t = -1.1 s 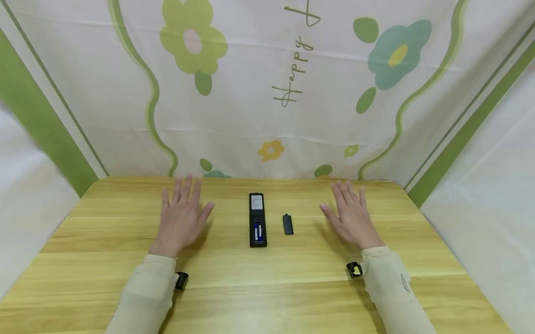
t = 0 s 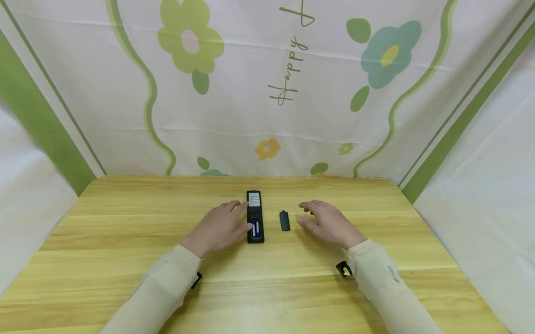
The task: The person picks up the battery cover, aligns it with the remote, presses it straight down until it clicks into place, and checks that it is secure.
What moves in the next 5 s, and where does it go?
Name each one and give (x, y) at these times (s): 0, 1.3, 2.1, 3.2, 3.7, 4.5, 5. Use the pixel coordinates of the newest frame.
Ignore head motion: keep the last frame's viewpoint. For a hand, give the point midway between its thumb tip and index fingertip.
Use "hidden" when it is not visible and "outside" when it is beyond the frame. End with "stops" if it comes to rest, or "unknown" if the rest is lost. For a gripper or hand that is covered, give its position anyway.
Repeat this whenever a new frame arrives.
black battery cover: (284, 221) (284, 219) (286, 217) (275, 215) (263, 222) (257, 227) (257, 227)
left hand: (248, 215) (254, 228) stops
right hand: (299, 215) (279, 220) (282, 219) (273, 209) (261, 214) (255, 219) (256, 219)

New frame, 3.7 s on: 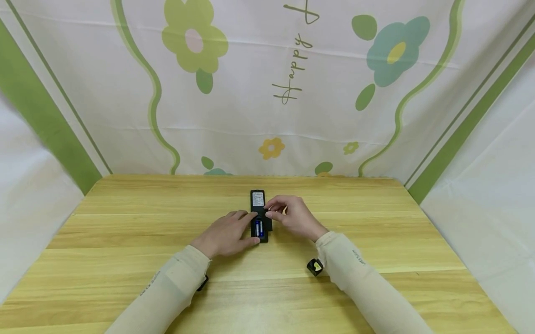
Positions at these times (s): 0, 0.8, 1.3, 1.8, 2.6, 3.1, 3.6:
right hand: (265, 214) (259, 219) (260, 219) (260, 218) (258, 222) (258, 225) (258, 227)

